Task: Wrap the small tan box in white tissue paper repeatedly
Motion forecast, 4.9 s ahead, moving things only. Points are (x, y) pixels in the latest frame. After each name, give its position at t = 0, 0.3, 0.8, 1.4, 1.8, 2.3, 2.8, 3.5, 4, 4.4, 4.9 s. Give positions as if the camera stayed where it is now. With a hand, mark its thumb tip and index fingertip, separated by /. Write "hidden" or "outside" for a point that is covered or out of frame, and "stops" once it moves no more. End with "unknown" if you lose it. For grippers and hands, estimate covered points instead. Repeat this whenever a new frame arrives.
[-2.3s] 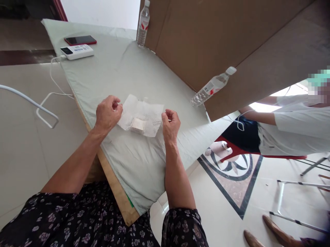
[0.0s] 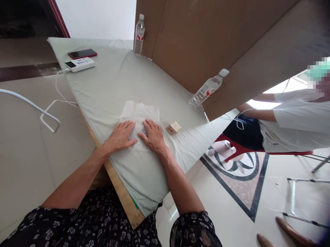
white tissue paper: (139, 123) (139, 126) (139, 126) (139, 126) (139, 126) (140, 120) (142, 117) (143, 121) (144, 123) (141, 121) (140, 120)
small tan box: (174, 128) (173, 127) (147, 123) (141, 126) (140, 127) (140, 127) (142, 126) (142, 130) (142, 131) hidden hidden
left hand: (135, 138)/(137, 123) (133, 140)/(136, 122) (134, 143)/(135, 120) (132, 141)/(133, 122) (122, 152)/(130, 139) (132, 135)/(133, 137) (140, 124)/(139, 123) (140, 128)/(139, 127) (142, 128)/(138, 126) (128, 125)/(129, 120) (125, 126)/(118, 122)
right hand: (139, 132)/(141, 122) (165, 127)/(172, 118) (144, 128)/(147, 117) (141, 133)/(142, 120) (144, 151)/(140, 144) (143, 140)/(144, 138) (145, 125)/(148, 129) (147, 130)/(149, 133) (153, 128)/(150, 126) (139, 135)/(135, 130) (137, 134)/(136, 131)

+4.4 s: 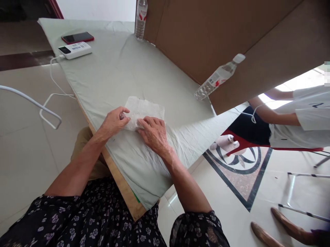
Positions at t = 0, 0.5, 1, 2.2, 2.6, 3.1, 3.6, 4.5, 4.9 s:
white tissue paper: (142, 114) (141, 113) (147, 111) (150, 117) (148, 115) (143, 114) (146, 116) (146, 126) (143, 124)
left hand: (129, 118)/(130, 113) (126, 119)/(119, 115) (137, 118)/(136, 119) (140, 126)/(145, 125) (142, 127)/(146, 124) (141, 126)/(142, 113) (142, 124)/(143, 113) (142, 126)/(142, 118) (141, 125)/(142, 119)
right hand: (140, 129)/(137, 124) (139, 127)/(138, 124) (139, 127)/(138, 119) (153, 124)/(162, 112) (147, 119)/(156, 109) (145, 128)/(141, 112) (151, 115)/(155, 111) (144, 127)/(142, 123) (143, 126)/(142, 123)

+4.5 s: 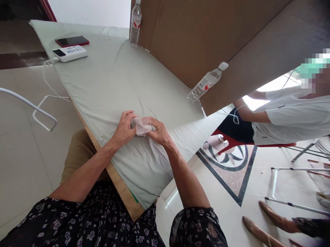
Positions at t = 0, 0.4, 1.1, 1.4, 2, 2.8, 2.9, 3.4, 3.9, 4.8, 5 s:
white tissue paper: (143, 127) (139, 126) (139, 126) (140, 125) (139, 125) (137, 127) stops
small tan box: (141, 130) (138, 129) (138, 130) (139, 130) (138, 130) (136, 132) (136, 131) (135, 130) (136, 128) stops
left hand: (138, 128)/(138, 119) (138, 126)/(139, 121) (141, 131)/(140, 116) (140, 130)/(140, 114) (140, 127)/(141, 115) (138, 129)/(139, 113) (139, 127)/(139, 113) (138, 120)/(138, 116) (134, 121)/(136, 113) (133, 124)/(134, 114) (133, 124)/(134, 114)
right hand: (141, 128)/(139, 125) (140, 128)/(139, 124) (139, 132)/(144, 121) (135, 134)/(141, 125) (136, 129)/(145, 116) (140, 115)/(140, 119) (140, 115)/(141, 118) (140, 126)/(137, 125) (139, 130)/(136, 126) (138, 133)/(141, 121) (134, 134)/(144, 113)

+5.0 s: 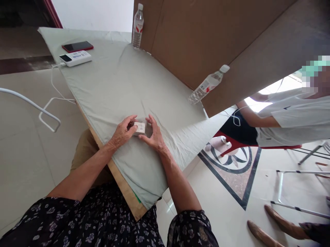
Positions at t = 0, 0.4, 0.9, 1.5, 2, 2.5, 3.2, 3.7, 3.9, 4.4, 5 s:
white tissue paper: (139, 128) (138, 127) (138, 124) (138, 123) (140, 124) (143, 120) (144, 120) (146, 121) (145, 115) (144, 119) (143, 124)
small tan box: (139, 128) (139, 127) (137, 123) (134, 121) (136, 122) (139, 125) (140, 128) (144, 126) stops
left hand: (136, 126)/(137, 116) (135, 133)/(136, 114) (135, 130)/(134, 112) (135, 131)/(136, 112) (140, 130)/(135, 111) (142, 130)/(139, 113) (137, 126)/(136, 124) (131, 116)/(130, 118) (123, 114)/(123, 114) (137, 116)/(137, 109) (136, 140)/(136, 118)
right hand: (137, 135)/(147, 115) (138, 133)/(142, 118) (138, 130)/(143, 117) (141, 123)/(138, 123) (146, 111)/(143, 113) (147, 91)/(148, 94) (154, 119)/(154, 122) (160, 119)/(159, 120) (162, 119)/(163, 115) (149, 134)/(147, 126) (142, 131)/(142, 121)

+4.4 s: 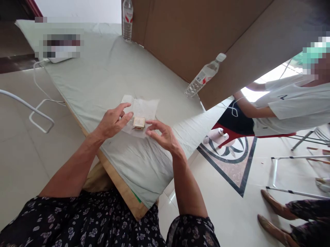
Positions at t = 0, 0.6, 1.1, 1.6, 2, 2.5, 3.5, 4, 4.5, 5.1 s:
small tan box: (139, 123) (138, 122) (172, 122) (172, 122) (172, 122) (172, 122) (137, 120) stops
left hand: (131, 113)/(131, 106) (133, 138)/(131, 115) (134, 139)/(132, 118) (134, 138)/(135, 121) (133, 134)/(133, 119) (132, 135)/(132, 118) stops
right hand: (145, 130)/(143, 123) (138, 128)/(137, 117) (185, 117)/(196, 107) (130, 120)/(124, 116) (140, 128)/(139, 121) (168, 123)/(173, 118) (133, 126)/(134, 112) (138, 116)/(143, 98) (155, 98)/(162, 79) (149, 76)/(151, 76)

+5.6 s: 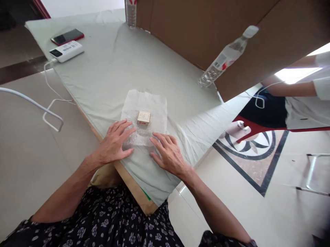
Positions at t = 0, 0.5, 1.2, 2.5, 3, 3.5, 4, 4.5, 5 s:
white tissue paper: (144, 118) (145, 107) (148, 116) (144, 115) (150, 116) (157, 122) (155, 121) (151, 116) (145, 117)
small tan box: (144, 118) (144, 118) (147, 128) hidden hidden (148, 128) (150, 129) (148, 130) (146, 131)
left hand: (130, 146)/(136, 130) (135, 117)/(136, 116) (144, 125)/(140, 126) (130, 121)/(125, 125) (140, 120)/(137, 121) (144, 129)/(147, 125) (144, 130)/(148, 125) (146, 129)/(148, 128) (142, 130)/(145, 116)
right hand: (152, 152)/(147, 141) (153, 115)/(153, 117) (154, 123)/(154, 123) (142, 130)/(142, 128) (142, 130)/(143, 129) (170, 130)/(174, 123) (159, 128)/(170, 119) (153, 123)/(161, 109) (151, 131)/(148, 115)

